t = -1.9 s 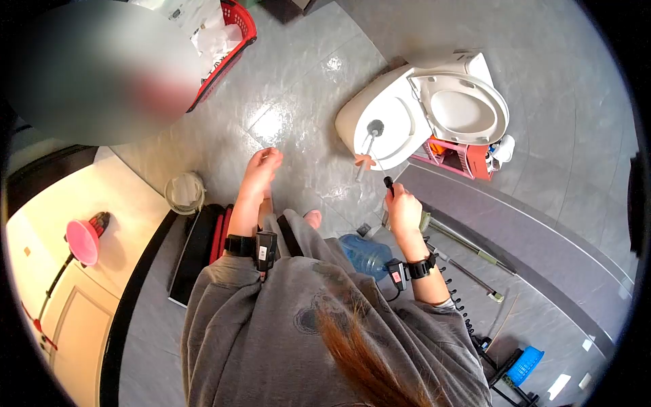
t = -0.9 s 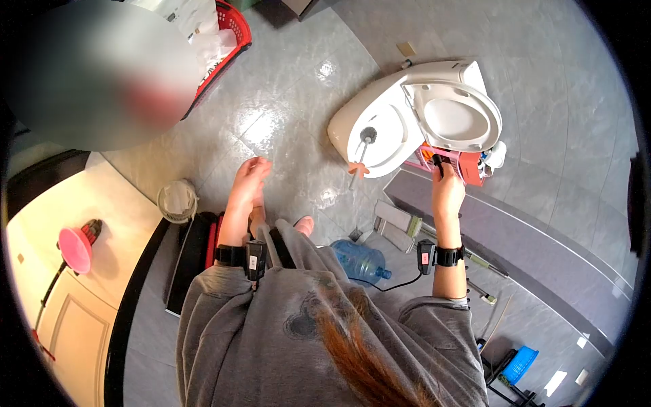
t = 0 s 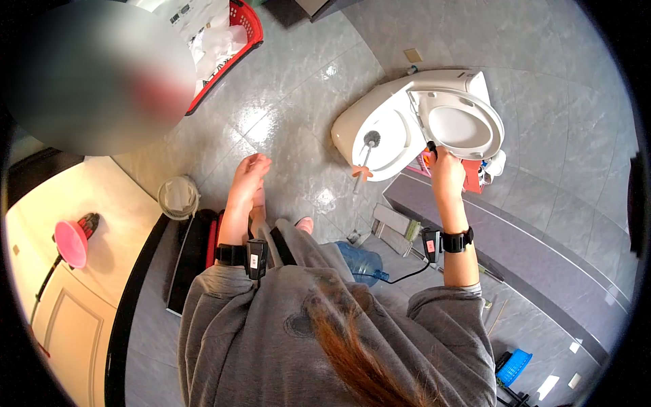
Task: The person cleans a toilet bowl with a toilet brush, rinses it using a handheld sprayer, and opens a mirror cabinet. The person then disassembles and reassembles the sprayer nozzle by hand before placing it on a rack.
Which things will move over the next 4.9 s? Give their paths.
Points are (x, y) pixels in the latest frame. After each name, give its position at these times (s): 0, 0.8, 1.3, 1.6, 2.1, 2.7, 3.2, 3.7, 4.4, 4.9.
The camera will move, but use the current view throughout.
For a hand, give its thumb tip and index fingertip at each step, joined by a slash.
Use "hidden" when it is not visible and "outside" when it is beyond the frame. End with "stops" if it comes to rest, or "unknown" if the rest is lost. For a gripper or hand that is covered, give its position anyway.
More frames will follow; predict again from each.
black coiled sprayer hose: (432, 149) (387, 166) (378, 171) (390, 162) (409, 153) (428, 147) (408, 160) (377, 209) (413, 242) (433, 291)
right hand: (433, 149)/(438, 154) (390, 171)/(392, 173) (381, 177)/(381, 176) (393, 169)/(396, 169) (412, 158)/(414, 161) (431, 148)/(433, 155) (417, 161)/(418, 165) (377, 214)/(378, 212) (415, 250)/(415, 251) (447, 268)/(448, 263)

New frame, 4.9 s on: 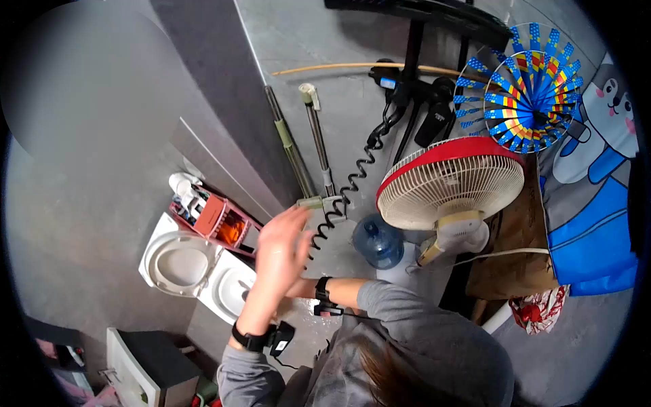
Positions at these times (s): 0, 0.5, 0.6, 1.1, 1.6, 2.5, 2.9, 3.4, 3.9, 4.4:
black coiled sprayer hose: (317, 242) (316, 243) (316, 243) (315, 244) (294, 258) (343, 177) (344, 194) (341, 202) (329, 217) (311, 242)
left hand: (290, 239)/(288, 223) (409, 147)/(429, 129) (406, 147)/(424, 128) (400, 122)/(426, 102) outside unknown
right hand: (265, 277)/(261, 275) (280, 282)/(272, 273) (282, 280)/(275, 274) (285, 267)/(287, 265) (305, 259)/(299, 253) (357, 189)/(355, 179) (365, 200)/(363, 188) (360, 205)/(358, 192) (345, 220)/(341, 205) (315, 237)/(310, 229)

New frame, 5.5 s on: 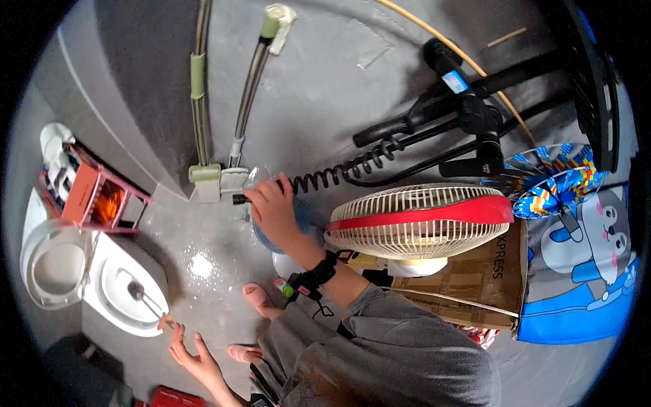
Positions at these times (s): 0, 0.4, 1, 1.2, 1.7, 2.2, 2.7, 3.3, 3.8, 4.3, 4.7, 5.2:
black coiled sprayer hose: (243, 199) (237, 200) (337, 154) (337, 154) (337, 154) hidden hidden hidden hidden hidden hidden hidden
left hand: (194, 334)/(181, 326) (201, 324)/(186, 314) (196, 332)/(179, 322) (172, 372)/(153, 366) outside outside unknown
right hand: (255, 201)/(248, 191) (261, 201)/(255, 192) (253, 228)/(244, 216) (222, 253)/(212, 244) (137, 386)/(127, 386) outside unknown

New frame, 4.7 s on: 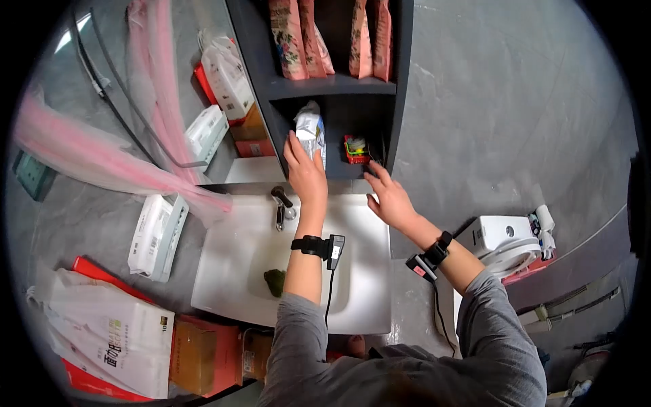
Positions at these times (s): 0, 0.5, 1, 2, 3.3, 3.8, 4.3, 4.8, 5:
mirror cabinet door: (183, 92) (183, 92) (186, 116) (149, 132) (134, 140) (126, 167) (120, 154) stops
left hand: (318, 147)/(292, 131) (326, 158)/(299, 150) (288, 181)/(280, 179) (225, 232)/(249, 226) (219, 253)/(239, 248) (219, 252)/(241, 251) (224, 251)/(243, 246) stops
right hand: (371, 196)/(367, 174) (357, 200)/(351, 176) (307, 177)/(306, 146) (310, 184)/(312, 144) (311, 182)/(310, 147) (235, 52)/(211, 37) (242, 20)/(235, 14) (243, 31)/(235, 13) (248, 30)/(237, 11)

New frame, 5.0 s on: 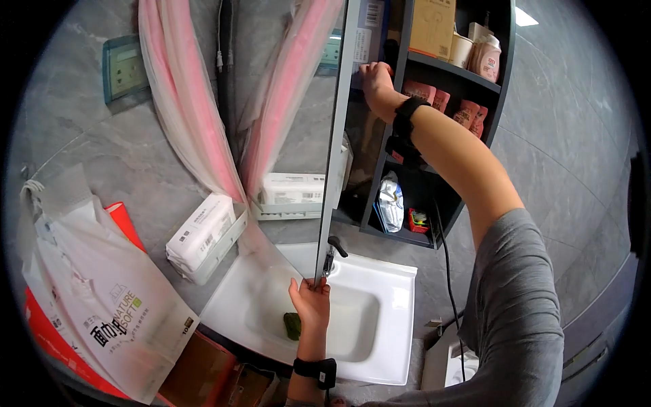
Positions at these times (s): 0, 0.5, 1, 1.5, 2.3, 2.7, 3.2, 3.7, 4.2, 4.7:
mirror cabinet door: (292, 132) (306, 133) (334, 111) (545, 208) hidden hidden hidden hidden hidden hidden
black sprayer nozzle: (391, 52) (401, 28) (526, 244) (564, 332) hidden hidden hidden hidden hidden hidden
left hand: (290, 277)/(311, 278) (295, 274)/(315, 276) (328, 229)/(348, 231) (453, 299)/(441, 285) unknown
right hand: (380, 99)/(375, 78) (388, 66)/(371, 54) (485, 272)/(487, 244) (531, 360)/(539, 336) unknown

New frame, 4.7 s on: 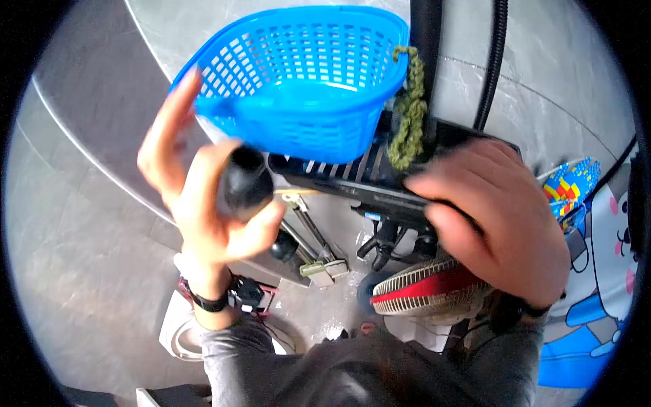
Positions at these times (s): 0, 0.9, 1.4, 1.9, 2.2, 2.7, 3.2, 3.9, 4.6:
black coiled sprayer hose: (381, 258) (381, 258) (381, 258) (381, 258) (381, 258) (372, 265) (281, 331) (278, 370) (279, 381)
blue plastic basket: (300, 84) (305, 123) (291, 169) (291, 169) (291, 169) (291, 169) (291, 169) (291, 169) hidden
black sprayer nozzle: (252, 193) (265, 204) (243, 299) (329, 292) (347, 303) (369, 282) (273, 333) (271, 374) (274, 385)
small hose washer: hidden hidden (480, 188) (395, 311) (375, 317) (345, 324) (318, 329) (273, 373) (274, 385)
left hand: (280, 210)/(228, 161) (294, 184)/(267, 126) (282, 278)/(237, 265) (340, 283)/(332, 279) (358, 280)/(358, 281) (370, 270)/(371, 272) (288, 326)/(275, 321) (279, 370)/(267, 364) (287, 376)/(275, 370)
right hand: (469, 213)/(458, 193) (418, 193)/(415, 191) (485, 197)/(491, 186) (396, 313)/(398, 307) (399, 328)/(402, 324) (386, 334)/(388, 330) (327, 334)/(327, 331) (285, 374)/(272, 376) (287, 387)/(273, 387)

